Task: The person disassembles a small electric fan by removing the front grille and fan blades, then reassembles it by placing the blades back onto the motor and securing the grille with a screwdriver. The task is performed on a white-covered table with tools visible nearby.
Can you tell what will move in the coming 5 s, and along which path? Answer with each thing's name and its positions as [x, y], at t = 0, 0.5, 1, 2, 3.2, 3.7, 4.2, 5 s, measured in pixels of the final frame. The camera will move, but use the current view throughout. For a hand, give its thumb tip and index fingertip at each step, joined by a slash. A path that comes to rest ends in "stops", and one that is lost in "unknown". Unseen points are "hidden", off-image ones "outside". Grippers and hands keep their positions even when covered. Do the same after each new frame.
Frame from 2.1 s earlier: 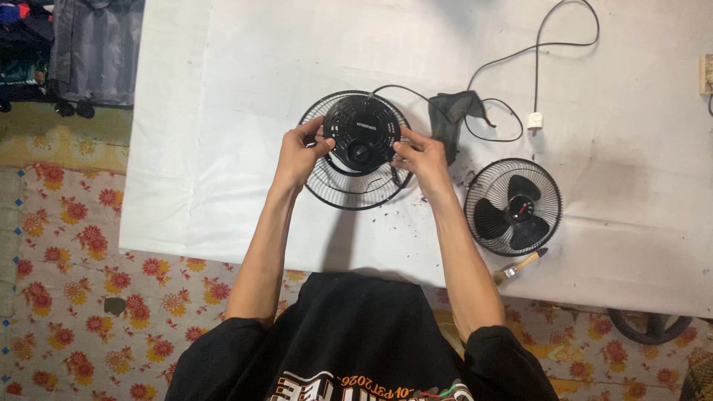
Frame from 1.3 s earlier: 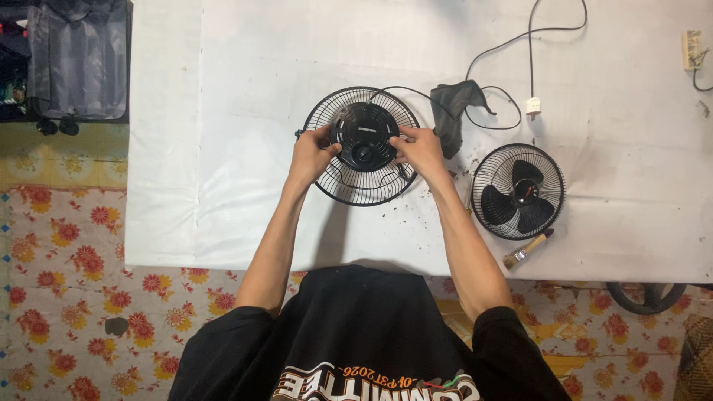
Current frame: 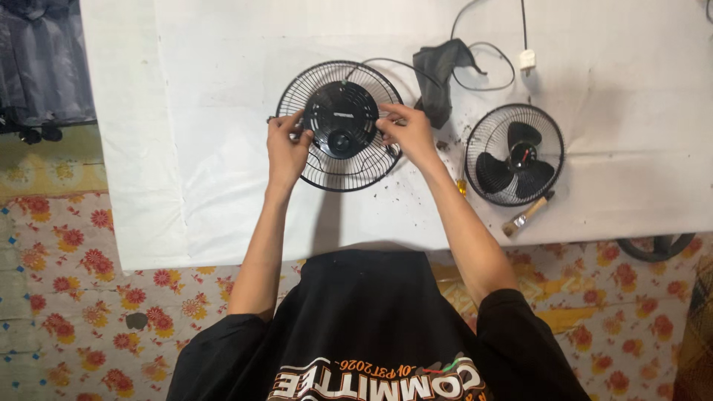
left hand: [310, 132]/[304, 109] [379, 208]/[382, 200] [378, 204]/[380, 197] [317, 154]/[315, 150] [320, 145]/[321, 139] [319, 147]/[325, 138] [321, 142]/[319, 133] [320, 143]/[318, 136]
right hand: [378, 123]/[378, 105] [408, 184]/[409, 181] [389, 198]/[391, 192] [373, 151]/[373, 143] [374, 150]/[370, 140] [374, 150]/[372, 140] stops

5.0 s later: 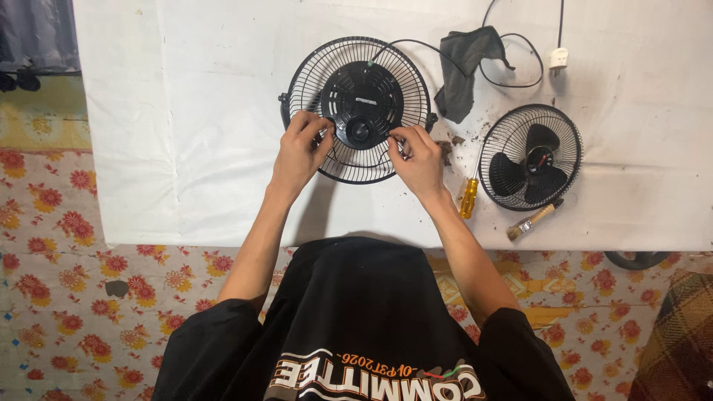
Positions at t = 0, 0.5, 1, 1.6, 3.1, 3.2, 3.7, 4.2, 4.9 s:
left hand: [332, 131]/[331, 123] [333, 131]/[331, 126] [331, 132]/[328, 125] [332, 128]/[333, 123] [330, 129]/[333, 121] [324, 140]/[328, 130] [377, 184]/[381, 176] [384, 181]/[386, 170] [349, 140]/[350, 135]
right hand: [391, 141]/[393, 133] [390, 140]/[393, 133] [390, 140]/[393, 133] [390, 139]/[393, 133] [406, 144]/[407, 138] [420, 152]/[420, 146] [397, 186]/[399, 181] [393, 184]/[395, 175] [417, 124]/[419, 117]

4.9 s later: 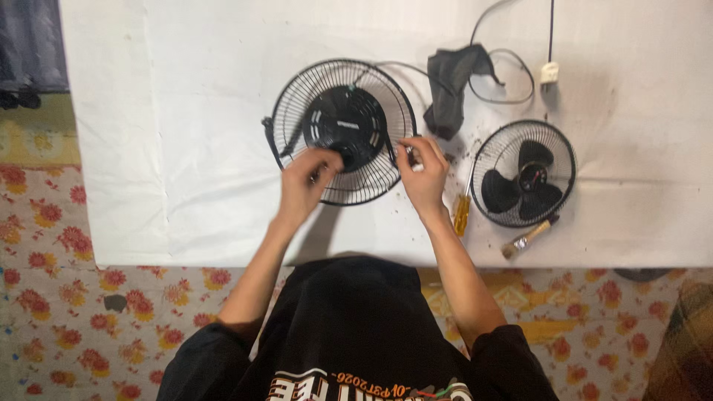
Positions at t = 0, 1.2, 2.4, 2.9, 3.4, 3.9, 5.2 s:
left hand: [333, 165]/[335, 161] [312, 94]/[317, 90] [312, 98]/[311, 94] [312, 91]/[310, 91] [319, 104]/[321, 94] [324, 110]/[323, 104] [320, 95]/[320, 91]
right hand: [402, 148]/[403, 141] [378, 113]/[378, 104] [379, 114]/[378, 107] [380, 111]/[380, 108] [386, 105]/[382, 106] [388, 105]/[386, 106] [412, 111]/[404, 108]

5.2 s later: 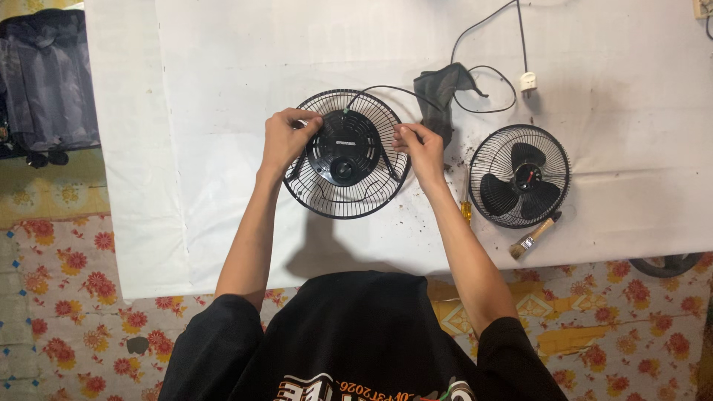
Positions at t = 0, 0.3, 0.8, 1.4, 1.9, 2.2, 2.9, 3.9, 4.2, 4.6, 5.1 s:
yellow-handled screwdriver: [466, 205] [466, 205] [466, 205] [466, 205] [467, 200] [470, 203] [401, 186] [362, 151] [364, 151] [364, 152] [352, 171]
left hand: [318, 121]/[318, 118] [315, 120]/[313, 121] [315, 119]/[314, 118] [316, 122]/[321, 113] [330, 146]/[338, 132] [425, 215]/[437, 203] [348, 164]/[353, 149] [359, 150]/[361, 139] [359, 152]/[362, 141] stops
right hand: [403, 128]/[396, 127] [407, 131]/[399, 130] [414, 138]/[406, 137] [420, 161]/[413, 160] [456, 210]/[462, 205] [451, 218]/[464, 215] [425, 193]/[418, 167] [392, 116]/[415, 69] [393, 118]/[414, 70] [394, 118]/[412, 62] [389, 126]/[379, 76]

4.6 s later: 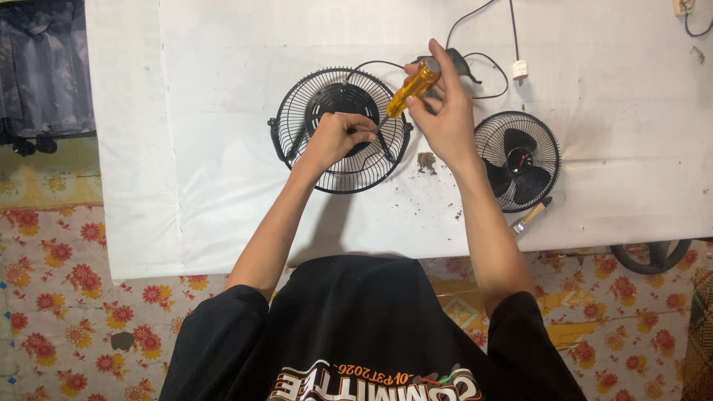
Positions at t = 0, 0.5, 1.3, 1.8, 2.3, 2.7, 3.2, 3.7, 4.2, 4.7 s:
yellow-handled screwdriver: [400, 102] [397, 107] [388, 111] [387, 118] [391, 119] [389, 116] [382, 117] [387, 114] [385, 116] [394, 116]
right hand: [411, 99]/[432, 41] [408, 104]/[402, 50] [382, 117]/[396, 71] [376, 126]/[397, 91] [378, 126]/[400, 80] [383, 125]/[397, 93] [381, 130]/[390, 95] [383, 124]/[398, 91] stops

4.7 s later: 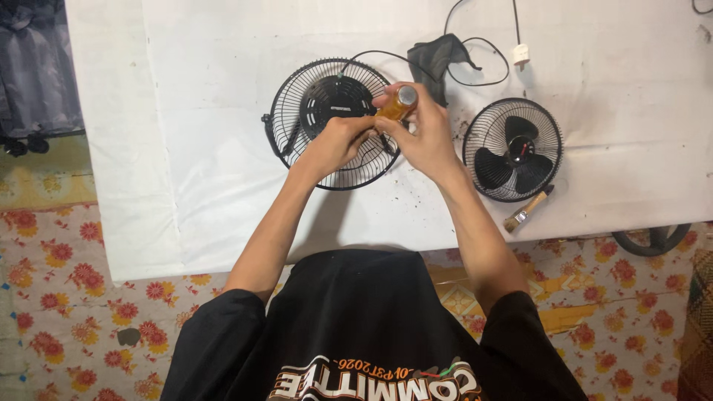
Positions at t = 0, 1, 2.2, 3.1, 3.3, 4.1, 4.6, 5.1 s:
yellow-handled screwdriver: [389, 113] [380, 112] [310, 103] [314, 99] [319, 98] [359, 92] [376, 96] [362, 100]
left hand: [374, 134]/[382, 123] [375, 138]/[374, 129] [317, 129]/[316, 118] [317, 140]/[317, 113] [316, 141]/[317, 112] [317, 140]/[307, 112] [320, 139]/[309, 115] [319, 139]/[311, 117]
right hand: [378, 119]/[388, 85] [380, 118]/[386, 80] [309, 103]/[307, 55] [319, 96]/[316, 46] [321, 93]/[324, 43] [375, 65]/[394, 48] [398, 75]/[410, 70] [383, 86]/[400, 55]

